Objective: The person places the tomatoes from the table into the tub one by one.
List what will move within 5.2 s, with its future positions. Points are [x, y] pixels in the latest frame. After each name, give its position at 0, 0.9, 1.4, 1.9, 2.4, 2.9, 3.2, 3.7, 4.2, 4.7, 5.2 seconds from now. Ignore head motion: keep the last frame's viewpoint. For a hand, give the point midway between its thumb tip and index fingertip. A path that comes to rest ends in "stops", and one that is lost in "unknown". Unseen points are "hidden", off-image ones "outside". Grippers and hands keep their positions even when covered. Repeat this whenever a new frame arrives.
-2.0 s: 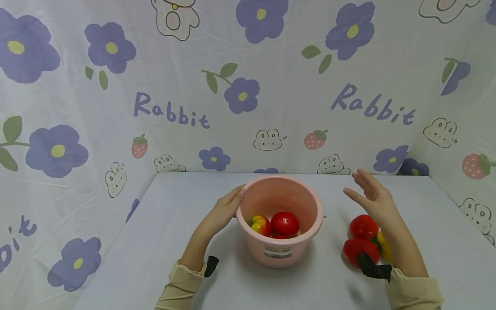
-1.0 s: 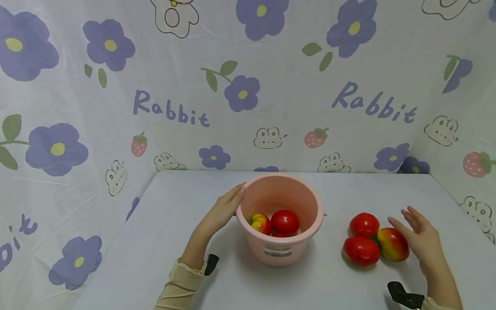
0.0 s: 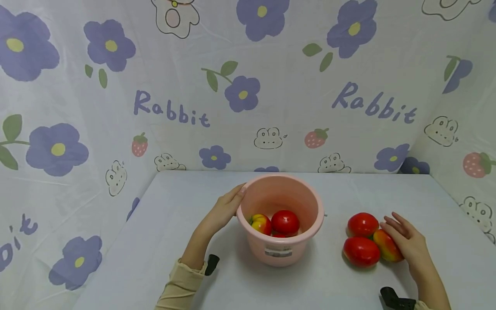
red and yellow tomato: [389, 245] [393, 231] [386, 212] [367, 192] [344, 171] [317, 162] [302, 159] [281, 160] [268, 165] [294, 224] [294, 224]
right hand: [379, 210] [388, 196] [381, 179] [364, 159] [340, 140] [312, 133] [298, 131] [276, 133] [262, 138] stops

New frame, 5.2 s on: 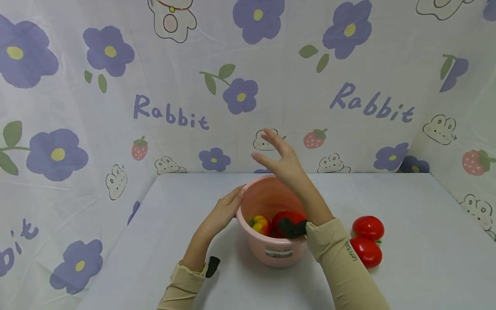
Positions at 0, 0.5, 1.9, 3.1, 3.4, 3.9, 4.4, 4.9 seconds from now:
red tomato with green stem: [368, 228] [368, 228] [368, 228] [368, 228] [368, 228] [367, 225] [368, 225] [368, 214]
right hand: [262, 143] [277, 141] [338, 148] [370, 198] [366, 204] [360, 208] [362, 207] [363, 194]

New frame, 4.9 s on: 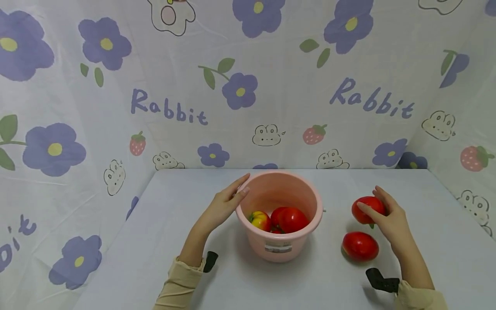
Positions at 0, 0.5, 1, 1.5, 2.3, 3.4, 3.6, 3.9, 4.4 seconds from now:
red tomato with green stem: [368, 210] [367, 200] [363, 191] [356, 175] [312, 153] [272, 159] [272, 160] [272, 163] [270, 203]
right hand: [362, 191] [361, 181] [358, 171] [351, 157] [309, 140] [271, 145] stops

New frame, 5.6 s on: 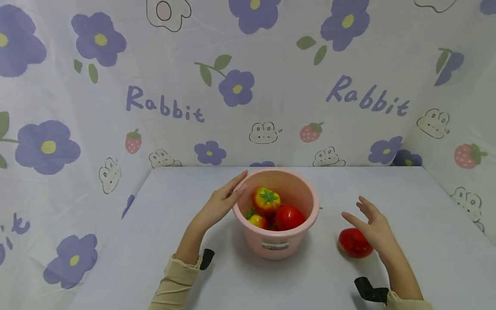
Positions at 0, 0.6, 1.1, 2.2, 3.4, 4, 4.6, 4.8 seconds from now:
red tomato: [356, 243] [358, 244] [357, 243] [356, 225] [316, 169] [286, 167] [270, 174] [271, 195]
right hand: [346, 200] [347, 211] [348, 211] [350, 194] [314, 141] [281, 139] [265, 145] [265, 145]

